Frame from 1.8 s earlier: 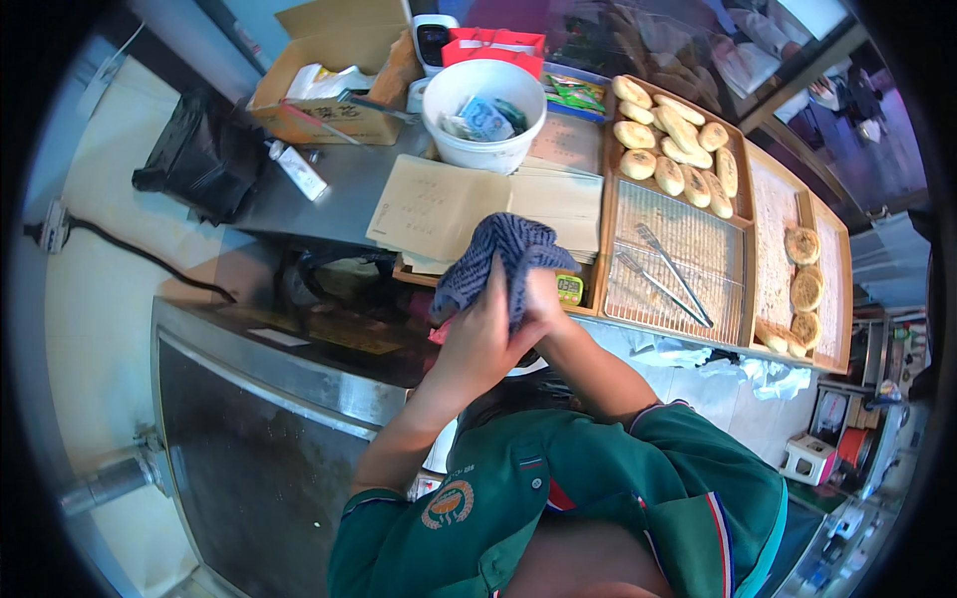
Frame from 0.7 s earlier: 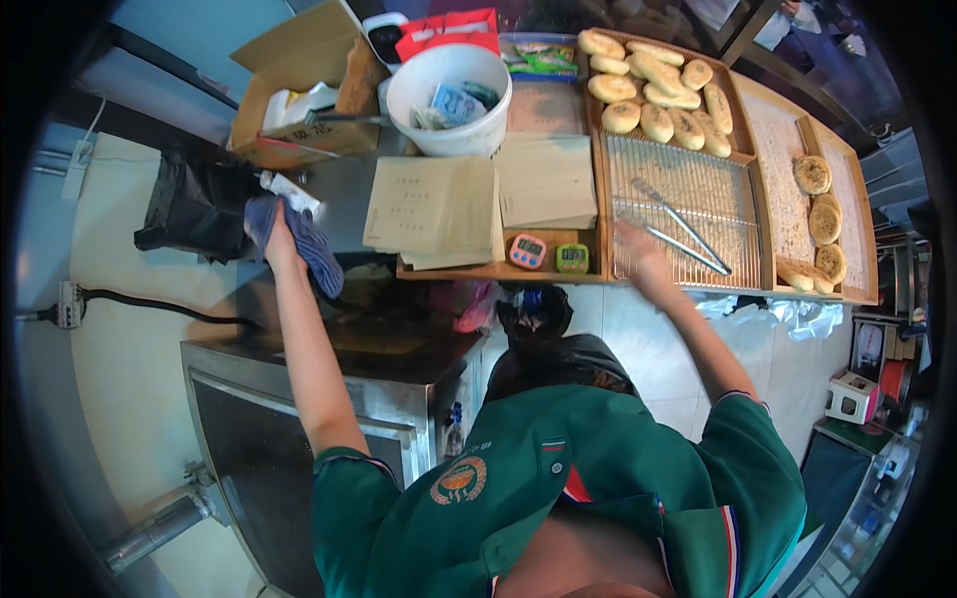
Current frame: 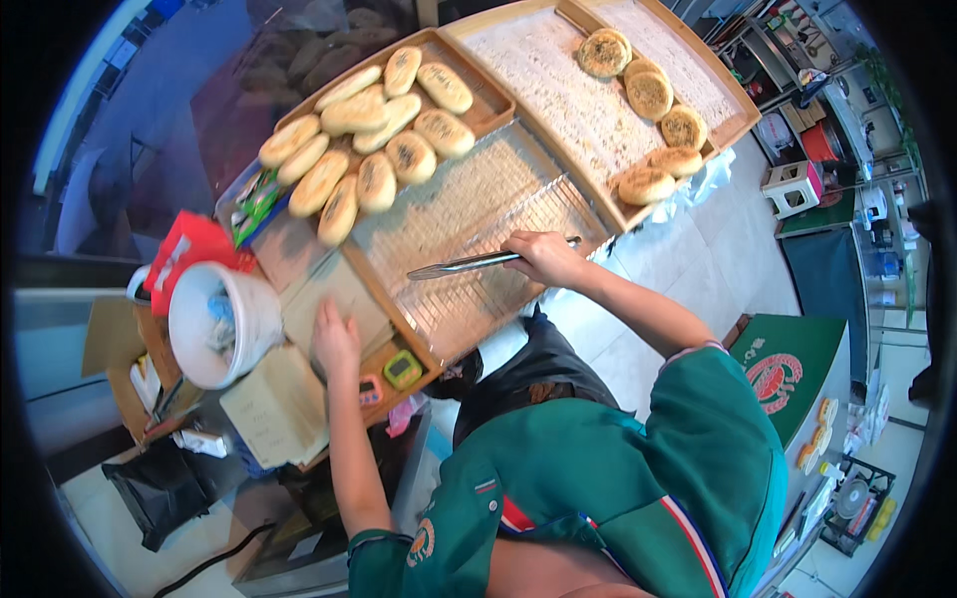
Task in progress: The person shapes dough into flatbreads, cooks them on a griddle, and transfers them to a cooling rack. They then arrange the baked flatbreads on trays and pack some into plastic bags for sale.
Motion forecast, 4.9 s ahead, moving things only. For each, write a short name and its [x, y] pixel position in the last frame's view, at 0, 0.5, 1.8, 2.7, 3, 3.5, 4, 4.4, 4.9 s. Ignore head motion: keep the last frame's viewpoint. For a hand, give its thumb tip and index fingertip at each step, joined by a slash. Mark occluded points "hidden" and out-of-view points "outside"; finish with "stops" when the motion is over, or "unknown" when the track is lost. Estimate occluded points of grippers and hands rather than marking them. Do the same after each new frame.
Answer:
metal tongs: [481, 262] [639, 55] [566, 229] [621, 57] [618, 125] [558, 249] [602, 237] [554, 166] [584, 193]
brown paper bag: [332, 303] [317, 321] [457, 232] [440, 227] [437, 229] [441, 244] [442, 231] stops
round seeded flatbread: [603, 54] [603, 54] hidden [476, 216] [475, 213] hidden hidden hidden [460, 245]
round seeded flatbread: hidden [609, 49] [609, 49] [597, 48] [559, 99] [507, 253] [493, 252] [481, 250] [467, 249]
left hand: [350, 321]/[329, 301] [300, 335]/[294, 330] [476, 247]/[480, 242] [472, 242]/[468, 210] [474, 241]/[462, 208] [488, 266]/[487, 225] [487, 261]/[493, 226] [569, 343]/[560, 344] [554, 296]/[550, 292]
right hand: [514, 270]/[507, 251] [657, 83]/[665, 81] [573, 233]/[569, 243] [640, 72]/[642, 74] [644, 144]/[637, 149] [588, 251]/[582, 257] [633, 253]/[624, 231] [577, 183]/[589, 168] [574, 289]/[575, 276]

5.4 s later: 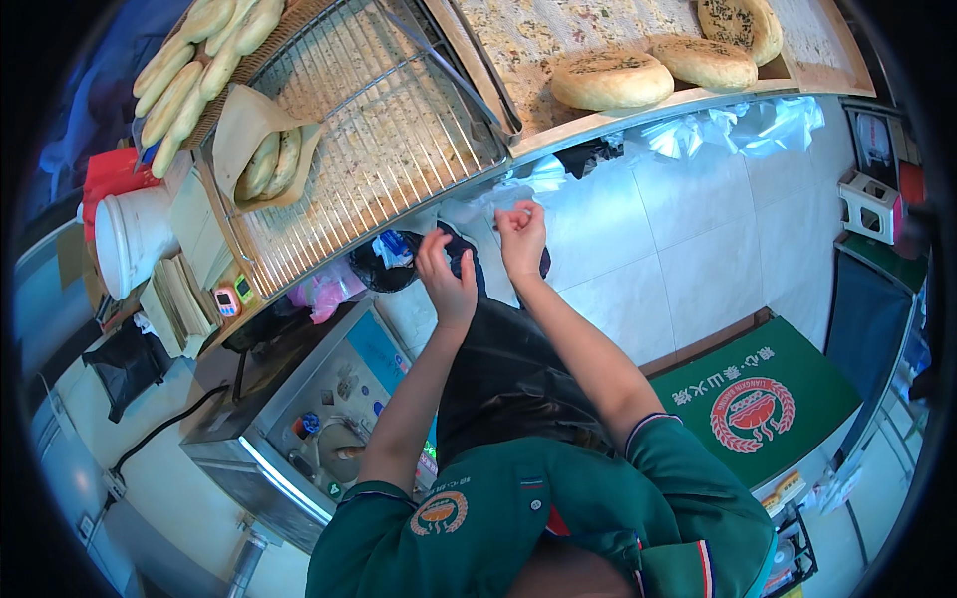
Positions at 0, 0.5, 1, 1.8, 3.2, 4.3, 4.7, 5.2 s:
brown paper bag: [263, 147] [263, 147] [263, 147] [263, 147] [263, 147] [235, 255] [283, 138] [285, 133]
clear plastic bag: [490, 205] [495, 238] [387, 268] [123, 221] [135, 147] [156, 194] [256, 137] [278, 133]
left hand: [466, 250]/[451, 240] [476, 306]/[473, 304] [374, 289]/[374, 269] [112, 209]/[125, 208] [96, 266]/[101, 252] [164, 254]/[156, 230] [239, 291]/[209, 232] [215, 255]/[216, 251]
right hand: [498, 208]/[501, 210] [517, 246]/[526, 258] [390, 294]/[397, 268] [124, 266]/[109, 213] [186, 1]/[185, 0] [230, 230]/[214, 198] [285, 110]/[326, 90] [334, 146]/[300, 61]

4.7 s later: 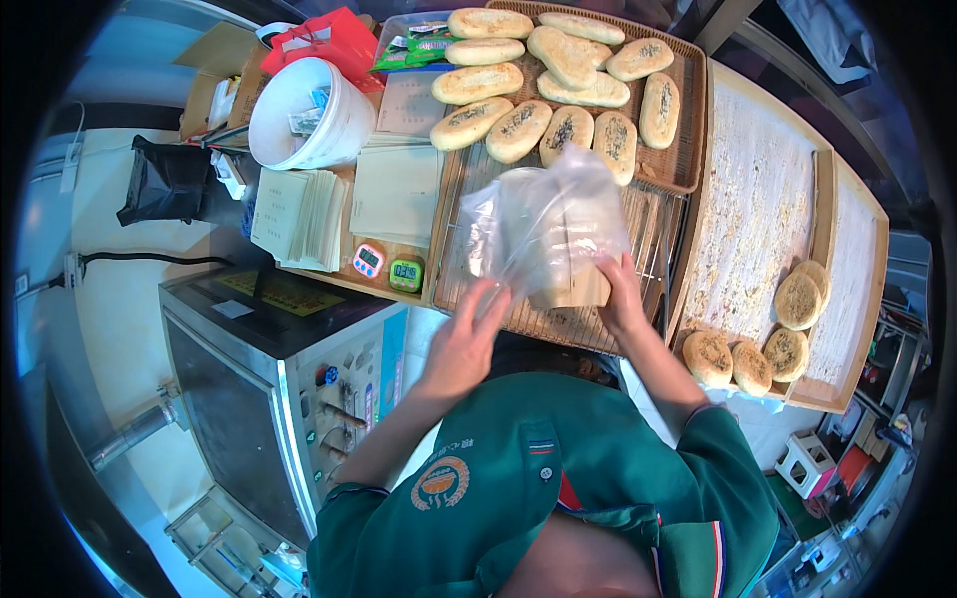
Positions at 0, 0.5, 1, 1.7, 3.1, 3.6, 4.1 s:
brown paper bag: [558, 242] [567, 247] [595, 241] stops
clear plastic bag: [546, 224] [567, 247] [561, 239] stops
left hand: [486, 332]/[508, 289] [489, 297]/[497, 300] [265, 134]/[262, 135] [252, 79]/[256, 76] [241, 139]/[251, 130] [245, 127]/[253, 121] [248, 137]/[252, 133]
right hand: [594, 255]/[599, 237] [591, 293]/[626, 239] [611, 243]/[598, 212] [529, 174]/[514, 151] [562, 81]/[547, 59] [553, 68]/[537, 49] [533, 69]/[514, 44]

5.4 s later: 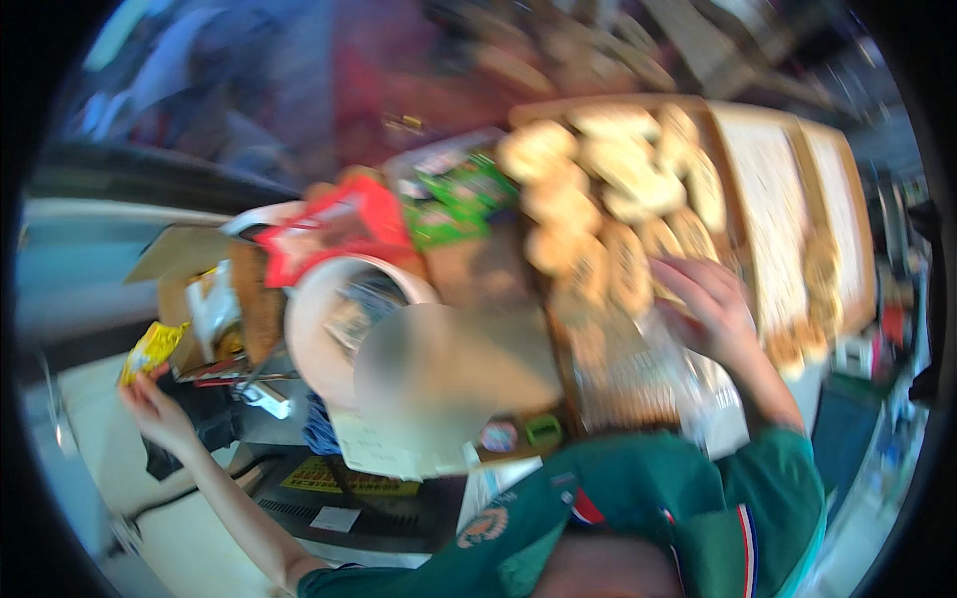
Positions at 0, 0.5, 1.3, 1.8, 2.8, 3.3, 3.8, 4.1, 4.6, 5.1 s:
metal tongs: hidden hidden hidden hidden [757, 343] [757, 343] [757, 343] [757, 343] [757, 343] [767, 298]
brown paper bag: hidden [664, 314] [664, 314] [735, 399] [831, 158] [825, 81] hidden hidden hidden hidden
clear plastic bag: [680, 381] [680, 381] [733, 357] [854, 444] [882, 177] [853, 94] hidden hidden hidden hidden
yellow snack packet: [153, 351] [757, 367] [716, 316] [770, 282] [869, 200] [846, 113] hidden hidden hidden hidden
left hand: [153, 367]/[155, 364] [711, 435]/[677, 381] [678, 436]/[679, 436] [823, 414]/[828, 390] [619, 404]/[603, 369] [613, 404]/[599, 371] [705, 390]/[702, 332] [709, 489]/[668, 469] [619, 492]/[614, 468] [541, 513]/[535, 512]
right hand: [661, 311]/[656, 266] [742, 393]/[742, 372] [748, 380]/[746, 360] [828, 407]/[829, 364] [871, 105]/[866, 111] [852, 54]/[848, 40] [728, 456]/[718, 426] [704, 412]/[645, 417] [698, 396]/[702, 379] [748, 327]/[770, 305]

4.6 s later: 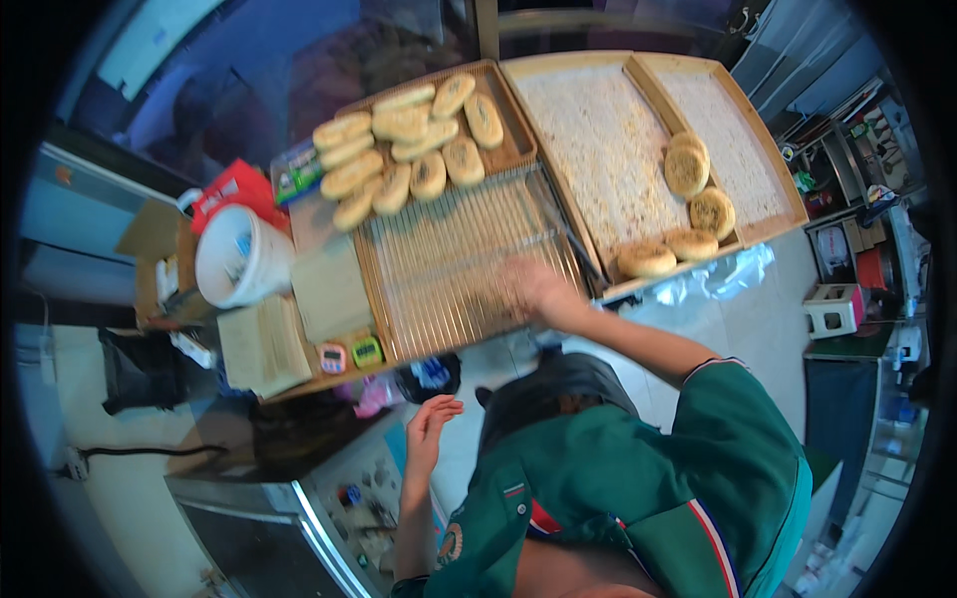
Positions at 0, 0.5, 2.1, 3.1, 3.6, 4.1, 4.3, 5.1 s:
metal tongs: [580, 257] [588, 195] [527, 138] [463, 274] [476, 267] stops
left hand: [438, 416]/[444, 397] [447, 500]/[443, 501] [379, 392]/[369, 395] [295, 382]/[262, 401] [229, 338]/[216, 353] [257, 334]/[247, 339] [232, 363]/[225, 371] [268, 378]/[270, 383]
right hand: [518, 306]/[502, 276] [587, 238]/[609, 210] [536, 137]/[535, 145] [513, 275]/[495, 244] [375, 350]/[360, 317] [278, 339]/[292, 339] [286, 335]/[295, 305] [274, 321]/[284, 303]

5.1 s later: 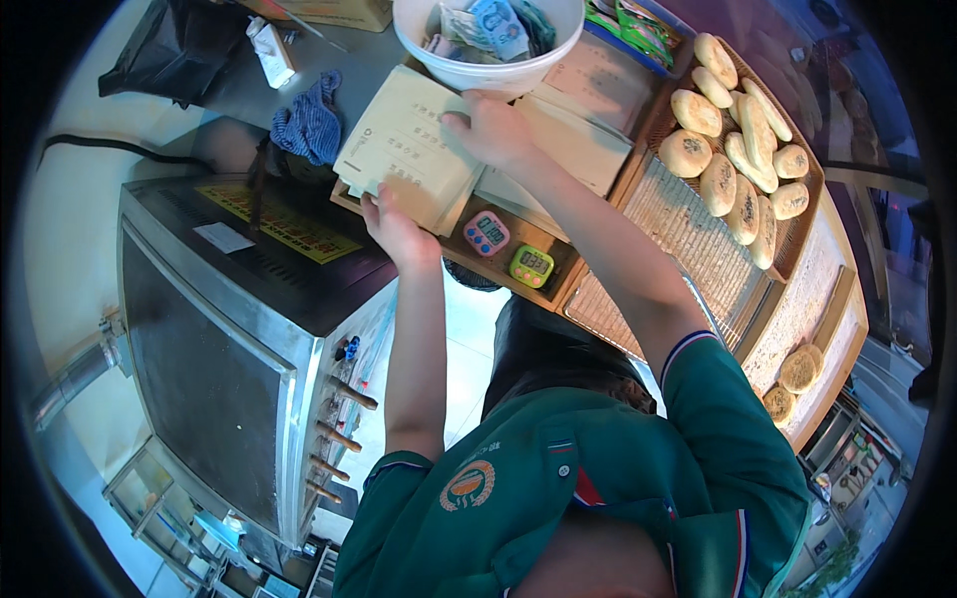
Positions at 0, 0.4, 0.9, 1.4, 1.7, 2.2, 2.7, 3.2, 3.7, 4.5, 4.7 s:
metal tongs: [700, 302] [700, 302] [700, 302] [700, 302] [700, 302] [700, 302] [700, 302] [700, 302] [765, 292] [917, 301] [915, 309]
left hand: [379, 185]/[364, 181] [392, 187]/[375, 180] [379, 187]/[367, 186] [356, 326]/[386, 274] [468, 434]/[432, 382] [505, 465]/[493, 461] [508, 494]/[504, 491] [498, 499]/[498, 496] [484, 489]/[481, 488] [498, 441]/[496, 442] [493, 432]/[489, 433]
right hand: [447, 122]/[471, 110] [460, 113]/[471, 105] [450, 115]/[467, 103] [422, 362]/[390, 313] [465, 425]/[424, 389] [574, 392]/[563, 373] [622, 376]/[621, 359] [685, 309]/[713, 286] [758, 306]/[767, 297] [905, 286]/[900, 282] [900, 289]/[896, 285]

